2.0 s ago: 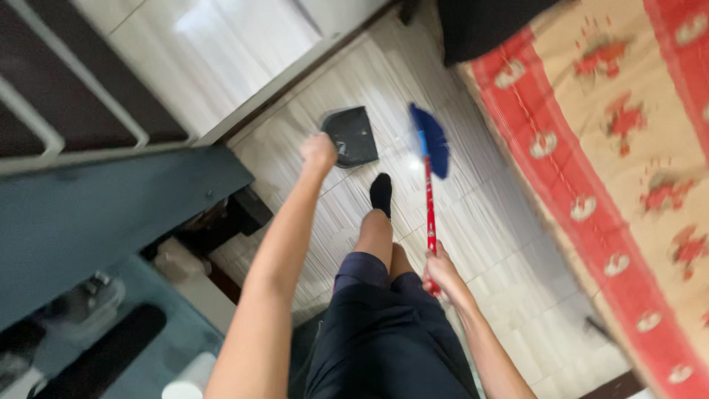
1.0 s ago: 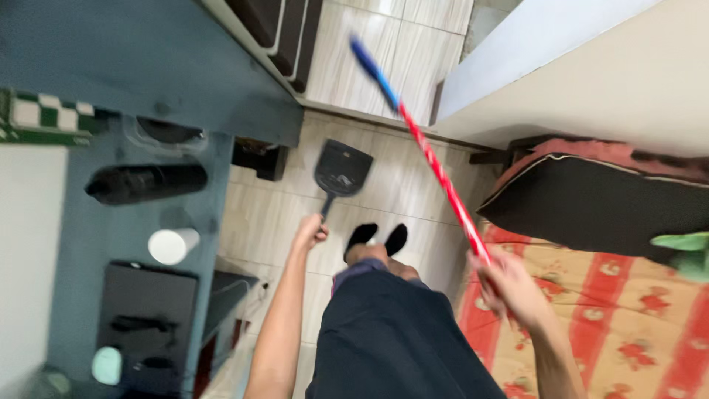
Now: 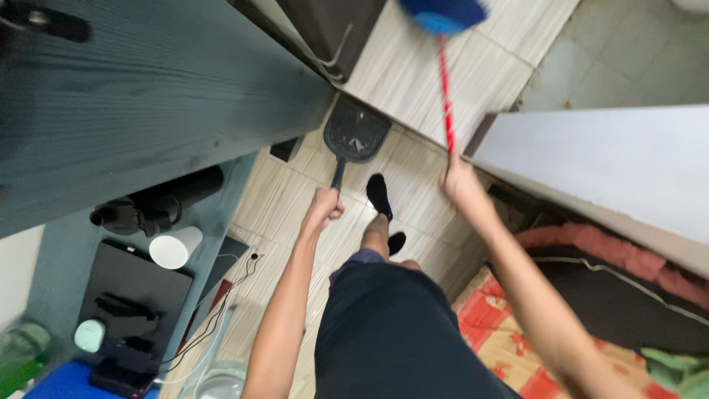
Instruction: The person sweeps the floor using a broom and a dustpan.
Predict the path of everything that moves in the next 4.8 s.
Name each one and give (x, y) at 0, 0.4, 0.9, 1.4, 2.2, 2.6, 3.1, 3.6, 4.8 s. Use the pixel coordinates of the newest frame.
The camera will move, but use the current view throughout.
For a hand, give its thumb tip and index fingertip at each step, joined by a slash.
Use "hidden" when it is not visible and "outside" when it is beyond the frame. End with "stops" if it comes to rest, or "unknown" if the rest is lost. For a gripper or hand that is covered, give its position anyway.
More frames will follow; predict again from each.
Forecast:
blue broom with red handle: (444, 72) (433, 181) (518, 70) (442, 171) (504, 115) (487, 213) (459, 222) (570, 120) outside
dark gray long-handled dustpan: (353, 137) (360, 146) (382, 156) (395, 155) (408, 174) (416, 174) (422, 184) (415, 193) outside
left hand: (334, 195)/(337, 199) (344, 195)/(347, 197) (368, 216)/(372, 221) (381, 214)/(385, 218) (395, 221)/(399, 222) (403, 219)/(408, 224) (413, 227)/(420, 236) (375, 256)/(374, 264) (456, 18)/(444, 27)
right hand: (445, 175)/(459, 145) (482, 283)/(484, 246) (529, 35)/(523, 38) (451, 266)/(462, 237) (481, 184)/(499, 161) (507, 318)/(515, 290) (470, 293)/(470, 271) (562, 237)/(560, 209) outside

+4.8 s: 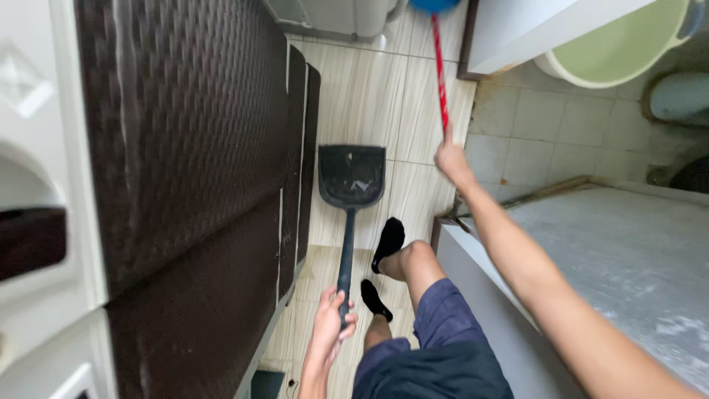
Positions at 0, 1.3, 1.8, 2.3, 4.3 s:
blue broom with red handle: (440, 67) (425, 73) (417, 244) (450, 233) (401, 308)
dark gray long-handled dustpan: (351, 191) (340, 210) (345, 273) (362, 327) (364, 321)
left hand: (340, 293)/(338, 285) (328, 315)/(328, 304) (325, 364)/(326, 352) outside/(336, 398) (374, 368)/(376, 371)
right hand: (442, 144)/(456, 116) (428, 109)/(431, 86) (441, 325)/(446, 302) (450, 264)/(452, 244) (420, 372)/(428, 348)

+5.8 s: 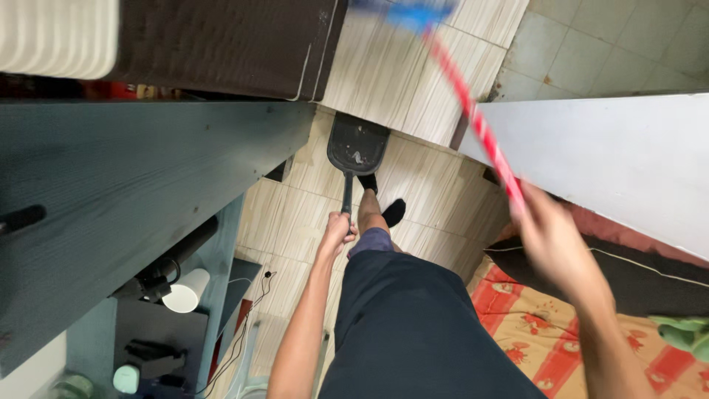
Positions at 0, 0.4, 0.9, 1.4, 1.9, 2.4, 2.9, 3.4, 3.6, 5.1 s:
blue broom with red handle: (460, 89) (422, 8) (413, 173) outside outside (437, 74) (425, 269) (427, 298) (419, 327) outside
dark gray long-handled dustpan: (356, 152) (353, 150) (355, 154) (366, 144) (360, 138) (365, 153) (361, 196) (332, 268) (311, 285) (315, 384)
left hand: (347, 215)/(349, 217) (346, 211)/(348, 216) (344, 213)/(344, 214) (349, 210)/(350, 213) (347, 206)/(343, 203) (360, 209)/(361, 217) (360, 239)/(364, 242) (335, 303)/(339, 309) (318, 322)/(318, 325) outside/(339, 397)
right hand: (518, 207)/(522, 180) (415, 55)/(427, 37) (467, 262)/(470, 234) (493, 36)/(499, 23) outside (419, 183)/(441, 158) (498, 350)/(480, 329) (456, 352)/(460, 363) (441, 355)/(443, 361) outside

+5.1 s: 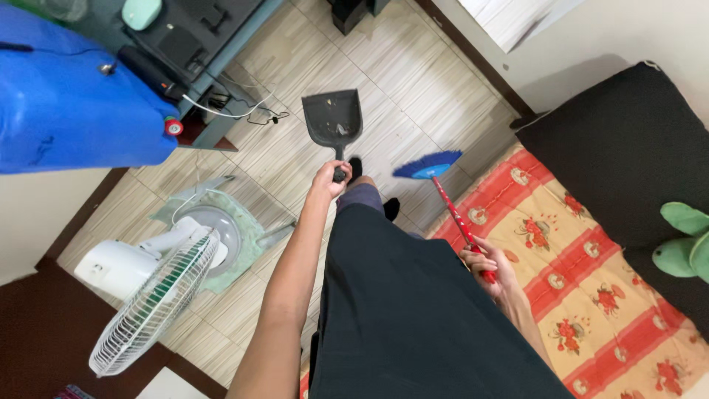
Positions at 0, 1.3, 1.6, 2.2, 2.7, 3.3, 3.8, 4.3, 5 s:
blue broom with red handle: (446, 199) (412, 105) (456, 71) outside outside outside outside outside outside
dark gray long-handled dustpan: (335, 125) (311, 148) (326, 128) (394, 27) outside outside outside outside outside
left hand: (344, 159)/(347, 161) (318, 172)/(319, 176) (331, 156)/(333, 161) (384, 69)/(383, 73) outside outside outside outside outside
right hand: (478, 237)/(479, 249) (448, 151)/(443, 157) (484, 113)/(491, 117) outside outside outside outside outside outside

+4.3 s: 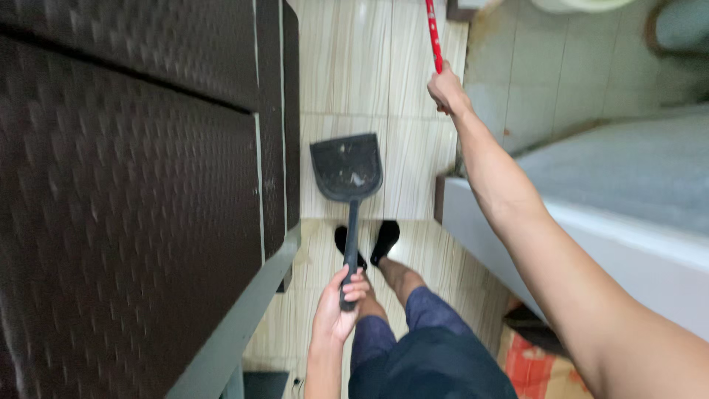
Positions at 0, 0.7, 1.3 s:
blue broom with red handle: (432, 28) (457, 180) (451, 245)
dark gray long-handled dustpan: (349, 182) (359, 296) (370, 303)
left hand: (343, 267)/(356, 269) (343, 390)/(351, 394) (371, 356)/(372, 362)
right hand: (437, 77)/(443, 62) (472, 234)/(474, 212) (440, 231)/(442, 214)

